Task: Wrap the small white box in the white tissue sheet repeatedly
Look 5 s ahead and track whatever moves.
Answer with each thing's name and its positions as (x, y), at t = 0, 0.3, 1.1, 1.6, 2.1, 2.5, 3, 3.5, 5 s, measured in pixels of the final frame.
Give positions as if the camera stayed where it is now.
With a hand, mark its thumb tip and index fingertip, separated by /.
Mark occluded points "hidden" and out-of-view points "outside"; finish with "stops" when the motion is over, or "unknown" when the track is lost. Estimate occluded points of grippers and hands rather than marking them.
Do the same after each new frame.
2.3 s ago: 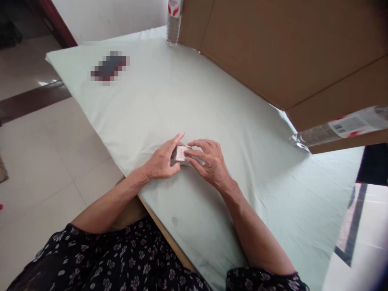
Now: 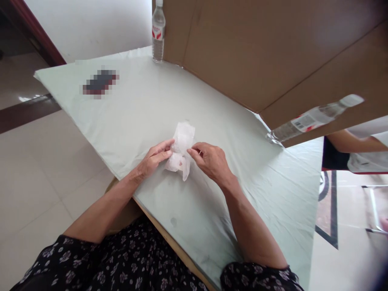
small white box with red logo: (176, 162) (176, 162) (176, 162) (176, 162) (176, 162) (179, 156) (223, 163) (227, 167) (227, 167)
left hand: (173, 151)/(177, 141) (171, 150)/(176, 141) (158, 147)/(158, 149) (159, 146)/(162, 138) (161, 144)/(164, 135) (166, 159)/(171, 152) (173, 169)/(175, 150) (169, 171)/(169, 145) (161, 171)/(163, 152)
right hand: (188, 148)/(191, 155) (188, 143)/(187, 147) (208, 141)/(205, 145) (198, 143)/(193, 143) (188, 166)/(183, 158) (185, 161)/(184, 149) (222, 164)/(226, 153) (181, 181)/(183, 157) (208, 172)/(207, 151)

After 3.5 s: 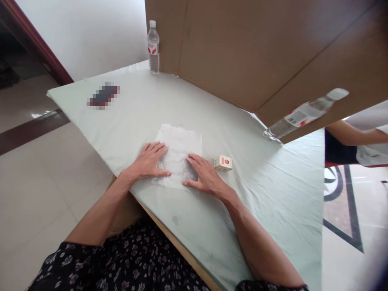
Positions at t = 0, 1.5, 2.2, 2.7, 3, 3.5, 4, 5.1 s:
small white box with red logo: (223, 163) (223, 163) (180, 153) (176, 157) (176, 157) (176, 156) (176, 155) (175, 158)
white tissue sheet: (178, 156) (178, 156) (178, 156) (178, 156) (178, 156) (177, 146) stops
left hand: (169, 173)/(168, 147) (162, 172)/(162, 155) (164, 175)/(162, 152) (162, 178)/(163, 155) (159, 184)/(166, 177) (165, 156)/(167, 156) (173, 153)/(170, 156) (168, 156)/(168, 149)
right hand: (181, 181)/(182, 159) (206, 170)/(203, 150) (179, 161)/(179, 147) (177, 164)/(174, 150) (177, 165)/(174, 150) (184, 168)/(183, 150) (183, 154)/(186, 158) (176, 162)/(172, 161)

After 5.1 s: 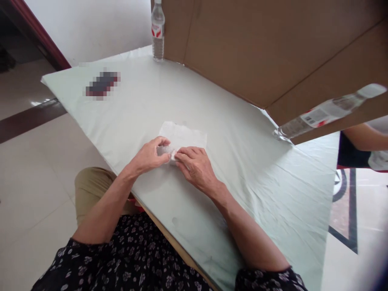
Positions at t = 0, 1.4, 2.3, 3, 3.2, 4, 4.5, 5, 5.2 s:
left hand: (169, 153)/(169, 146) (163, 151)/(157, 154) (168, 158)/(178, 155) (173, 157)/(179, 157) (174, 158)/(179, 158) (175, 159)/(180, 157) (176, 159)/(182, 143) (181, 157)/(182, 143) (180, 158)/(184, 145)
right hand: (178, 161)/(173, 159) (173, 159)/(169, 154) (178, 164)/(174, 145) (204, 162)/(208, 154) (197, 157)/(206, 147) (189, 151)/(200, 136) (184, 159)/(188, 137) (189, 164)/(185, 136) (191, 155)/(190, 135)

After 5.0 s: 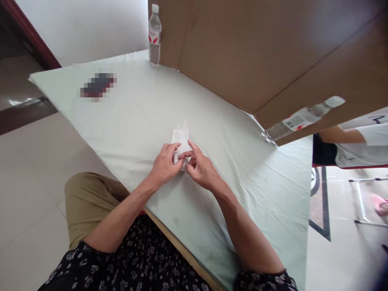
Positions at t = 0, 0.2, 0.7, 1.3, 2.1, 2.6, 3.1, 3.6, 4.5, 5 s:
white tissue sheet: (181, 146) (181, 147) (180, 147) (180, 147) (183, 154) (180, 166) (181, 157) (182, 152) (180, 159) (181, 158)
left hand: (180, 159)/(181, 146) (180, 160)/(183, 147) (181, 160)/(184, 152) (180, 160)/(186, 151) (180, 159)/(178, 149) (173, 167)/(177, 158) (178, 154)/(175, 155) (181, 156)/(183, 146) (178, 161)/(182, 145) (181, 156)/(183, 151)
right hand: (188, 166)/(185, 139) (191, 156)/(189, 138) (182, 139)/(187, 134) (181, 136)/(183, 137) (184, 151)/(184, 152) (183, 170)/(180, 165) (185, 156)/(181, 152) (183, 156)/(181, 147) (188, 144)/(182, 149) (185, 147)/(184, 148)

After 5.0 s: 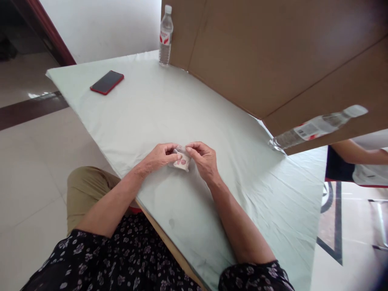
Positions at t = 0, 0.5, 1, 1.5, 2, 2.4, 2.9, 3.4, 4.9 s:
small white box with red logo: (181, 162) (180, 157) (180, 154) (179, 156) (184, 154) (179, 155) (178, 153) (181, 155) (185, 152)
left hand: (182, 157)/(185, 152) (180, 151)/(182, 148) (177, 150)/(180, 146) (174, 148)/(176, 142) (176, 161)/(182, 138) (170, 151)/(173, 131) (161, 152)/(163, 132) (143, 151)/(136, 138) (178, 158)/(188, 134)
right hand: (187, 148)/(186, 149) (183, 159)/(178, 157) (179, 165)/(186, 139) (177, 166)/(183, 143) (183, 162)/(187, 143) (200, 152)/(198, 139) (175, 166)/(187, 140) (183, 165)/(184, 141) (184, 161)/(190, 140)

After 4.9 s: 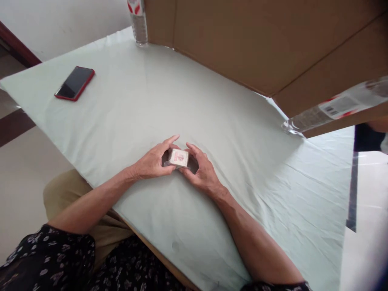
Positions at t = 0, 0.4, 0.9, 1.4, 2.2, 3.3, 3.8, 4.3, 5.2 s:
small white box with red logo: (179, 158) (178, 158) (174, 157) (173, 158) (171, 159) (165, 166) stops
white tissue sheet: (179, 158) (179, 158) (176, 156) (176, 158) (179, 158) (184, 150) (180, 153) (182, 149) (184, 146)
left hand: (172, 166)/(179, 135) (172, 166)/(180, 134) (171, 165)/(181, 133) (171, 165)/(181, 133) (177, 165)/(180, 133) (177, 164)/(179, 144) (172, 158)/(181, 138) (165, 145)/(173, 134) (166, 150)/(162, 153)
right hand: (180, 168)/(183, 143) (185, 163)/(186, 145) (179, 156)/(177, 159) (185, 156)/(182, 161) (185, 140)/(182, 144) (198, 105)/(194, 109) (175, 144)/(185, 143) (198, 136)/(199, 141) (199, 134)/(201, 139)

